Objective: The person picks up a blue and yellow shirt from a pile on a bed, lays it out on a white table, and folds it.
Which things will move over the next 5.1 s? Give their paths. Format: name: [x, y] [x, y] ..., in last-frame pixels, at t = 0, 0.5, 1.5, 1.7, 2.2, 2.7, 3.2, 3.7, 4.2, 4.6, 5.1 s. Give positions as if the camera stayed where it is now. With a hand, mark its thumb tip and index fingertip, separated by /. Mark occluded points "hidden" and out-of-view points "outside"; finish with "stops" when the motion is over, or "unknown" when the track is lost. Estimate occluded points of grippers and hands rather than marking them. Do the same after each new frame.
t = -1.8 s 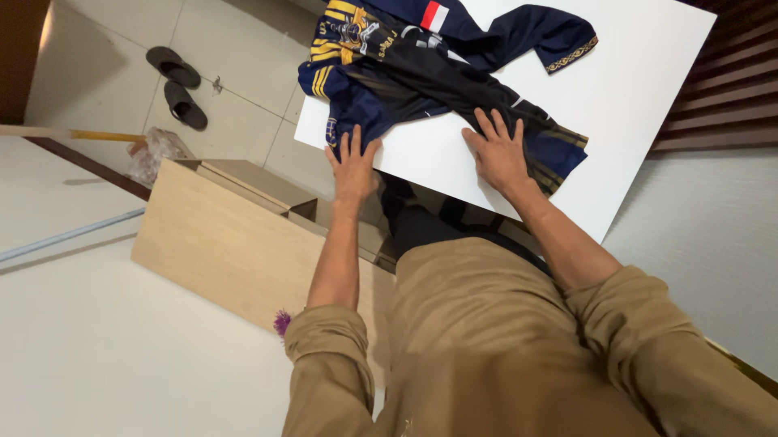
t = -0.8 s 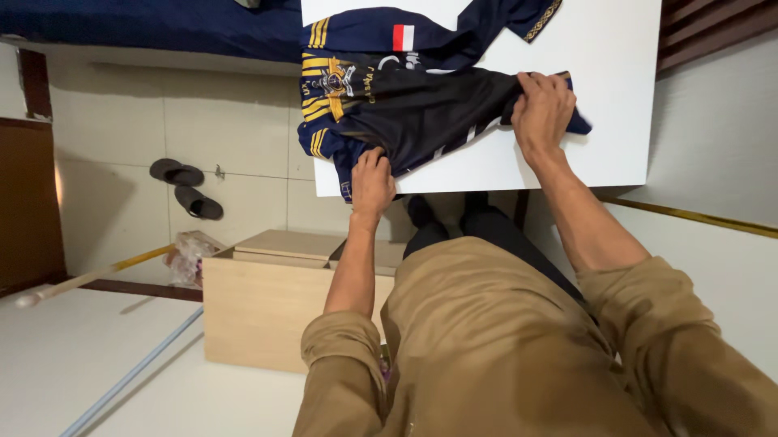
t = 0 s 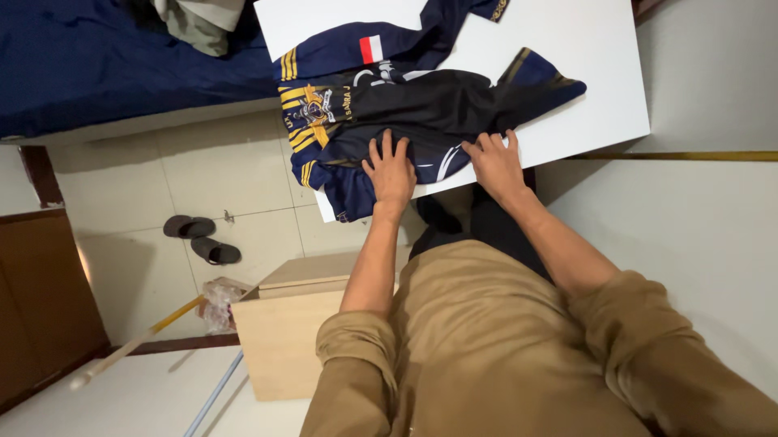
blue and yellow long-sleeved shirt: [419, 107] [418, 117] [419, 104] [430, 97] [466, 84] [457, 84] [446, 99] [442, 102] [444, 96] [442, 97] [436, 94]
left hand: [407, 163]/[406, 141] [430, 135]/[429, 117] [469, 109]/[478, 88] [478, 83]/[476, 75] [491, 5]/outside [491, 17]/outside [485, 114]/[482, 77] [477, 144]/[471, 114] [462, 152]/[452, 124] [414, 153]/[393, 130] [398, 140]/[381, 125]
right hand: [477, 156]/[465, 144] [496, 159]/[487, 151] [553, 88]/[553, 85] [578, 68]/[579, 60] [623, 25]/[621, 25] [603, 39]/[605, 23] [590, 110]/[606, 77] [539, 131]/[540, 98] [535, 127]/[538, 93] [503, 130]/[512, 89] [501, 131]/[512, 93]

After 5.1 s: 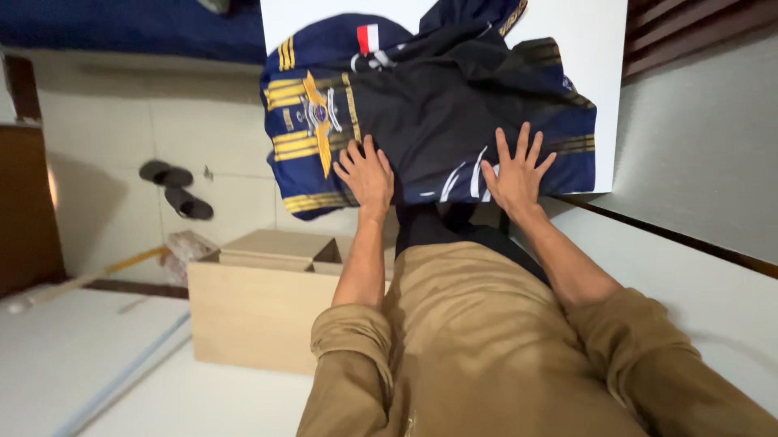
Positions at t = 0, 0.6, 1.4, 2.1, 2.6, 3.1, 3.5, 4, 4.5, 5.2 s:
blue and yellow long-sleeved shirt: [425, 115] [414, 104] [412, 116] [425, 111] [432, 105] [445, 85] [451, 81] [452, 76] [458, 64] [452, 58]
left hand: [381, 152]/[367, 134] [382, 69]/[381, 36] [390, 64]/[384, 15] [447, 57]/[458, 30] [458, 55]/[460, 37] [471, 8]/outside [477, 19]/outside [461, 39]/[455, 4] [464, 21]/outside [447, 2]/outside
right hand: [482, 164]/[500, 130] [457, 102]/[448, 67] [461, 131]/[465, 96] [497, 79]/[499, 62] [510, 84]/[511, 61] [554, 53]/[556, 31] [539, 43]/[544, 13] [529, 31]/outside [533, 15]/outside [519, 3]/outside

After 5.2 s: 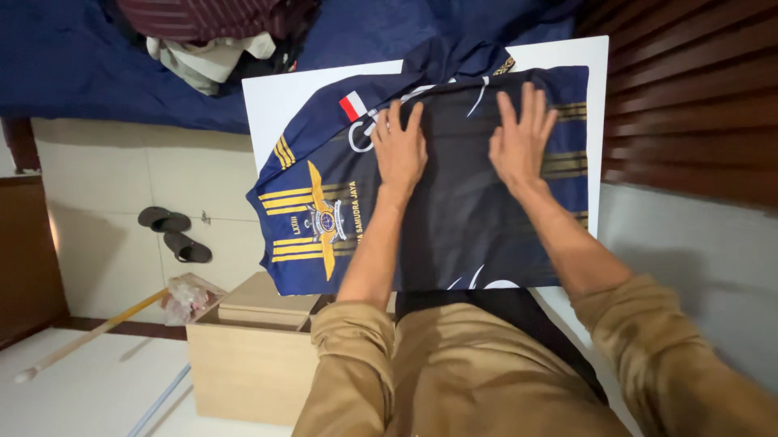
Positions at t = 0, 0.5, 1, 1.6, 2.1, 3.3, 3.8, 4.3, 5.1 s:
blue and yellow long-sleeved shirt: [428, 192] [413, 184] [414, 184] [414, 174] [414, 169] [434, 166] [432, 168] [431, 174] [435, 195]
left hand: [419, 133]/[417, 102] [355, 86]/[346, 65] [305, 72]/[293, 44] [319, 121]/[300, 89] [316, 106]/[295, 72] [400, 79]/[401, 51] [392, 63]/[398, 55] [378, 86]/[383, 66] [355, 103]/[363, 91]
right hand: [499, 132]/[502, 93] [408, 144]/[408, 107] [410, 140]/[413, 103] [397, 126]/[407, 92] [395, 115]/[405, 80] [554, 59]/[546, 36] [562, 53]/[575, 39] [539, 62]/[531, 40] [555, 86]/[551, 77]

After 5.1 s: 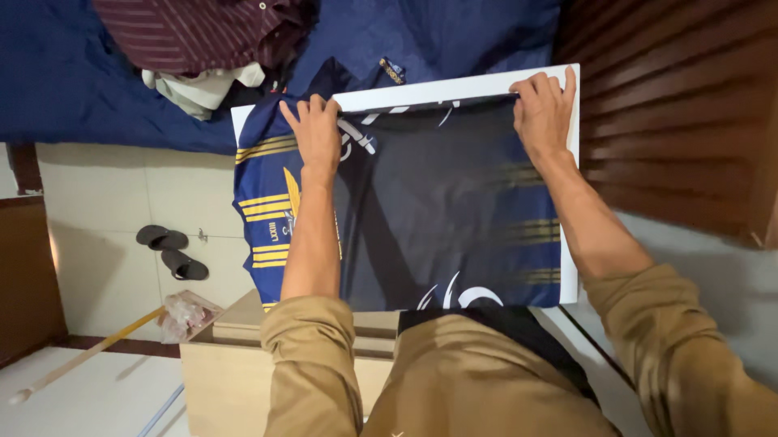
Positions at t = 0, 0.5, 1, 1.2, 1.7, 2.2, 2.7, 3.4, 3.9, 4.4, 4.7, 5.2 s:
blue and yellow long-sleeved shirt: [407, 209] [405, 237] [397, 257] [398, 259] [401, 252] [401, 237] [398, 221] [393, 198] [391, 201] [382, 216] [362, 221] [362, 220]
left hand: [327, 120]/[335, 108] [327, 166]/[334, 157] [335, 223]/[342, 211] [343, 233]/[348, 225] [366, 235]/[361, 225] [362, 197]/[345, 170] [363, 182]/[334, 159] [354, 149]/[324, 123] [352, 151]/[321, 127] [296, 167]/[276, 143] [248, 170]/[227, 146] [231, 159]/[210, 138]
right hand: [520, 101]/[515, 93] [526, 155]/[513, 145] [524, 205]/[510, 194] [526, 215]/[510, 203] [526, 224]/[513, 211] [481, 187]/[485, 157] [475, 168]/[483, 138] [472, 130]/[480, 97] [470, 132]/[476, 98] [386, 151]/[379, 134] [324, 169]/[319, 155] [309, 167]/[314, 150]

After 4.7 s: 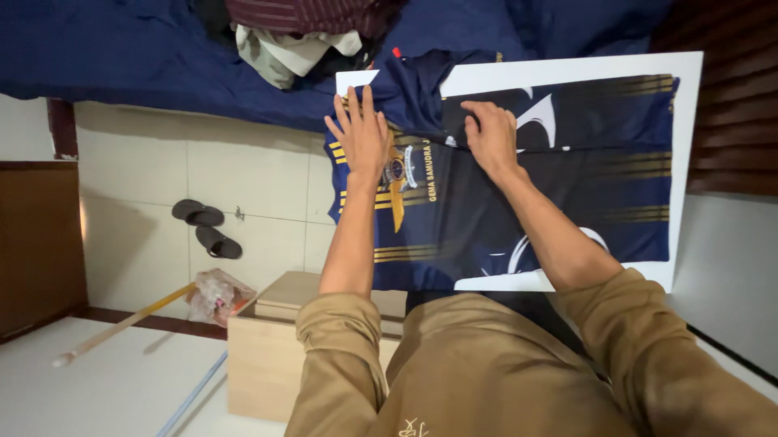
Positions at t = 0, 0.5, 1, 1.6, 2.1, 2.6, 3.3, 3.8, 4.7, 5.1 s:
blue and yellow long-sleeved shirt: [498, 180] [491, 180] [483, 179] [482, 186] stops
left hand: [380, 115]/[365, 87] [359, 104]/[343, 78] [336, 107]/[333, 107] [336, 153]/[336, 150] [351, 139]/[348, 134] [350, 143]/[343, 141] [351, 149]/[343, 137] [342, 153]/[339, 150] [364, 147]/[362, 143] [370, 163]/[370, 169]
right hand: [469, 120]/[465, 105] [436, 122]/[443, 106] [437, 113]/[440, 109] [433, 157]/[442, 147] [438, 148]/[439, 148] [441, 153]/[448, 149] [451, 156]/[450, 148] [454, 149]/[455, 142] [441, 159]/[442, 146] [423, 155]/[428, 143]

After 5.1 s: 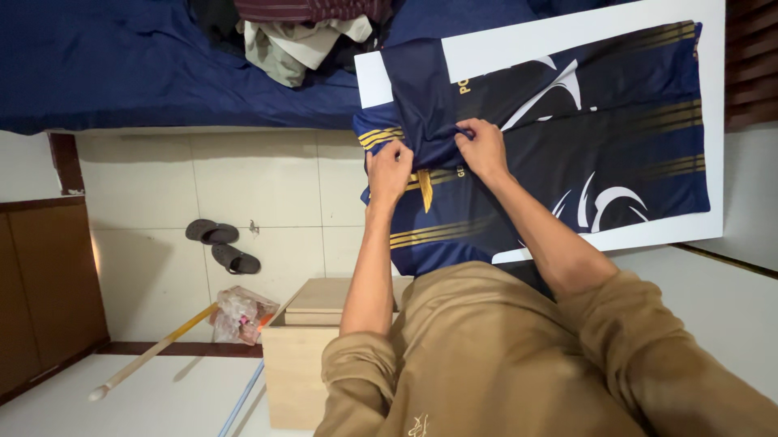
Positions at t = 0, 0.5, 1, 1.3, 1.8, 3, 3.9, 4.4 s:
blue and yellow long-sleeved shirt: [525, 155] [520, 158] [540, 162] [543, 167] [544, 171] [569, 167] [587, 182] [600, 193]
left hand: [408, 148]/[407, 155] [404, 132]/[390, 117] [418, 171]/[407, 150] [414, 171]/[391, 161] [441, 183]/[416, 170] [480, 207]/[479, 211] [474, 222]/[468, 212] [502, 229]/[490, 215]
right hand: [457, 134]/[460, 122] [468, 152]/[474, 144] [460, 153]/[466, 138] [462, 168]/[459, 160] [480, 213]/[471, 205] [532, 205]/[520, 209] [523, 240]/[521, 236] [536, 222]/[530, 213]

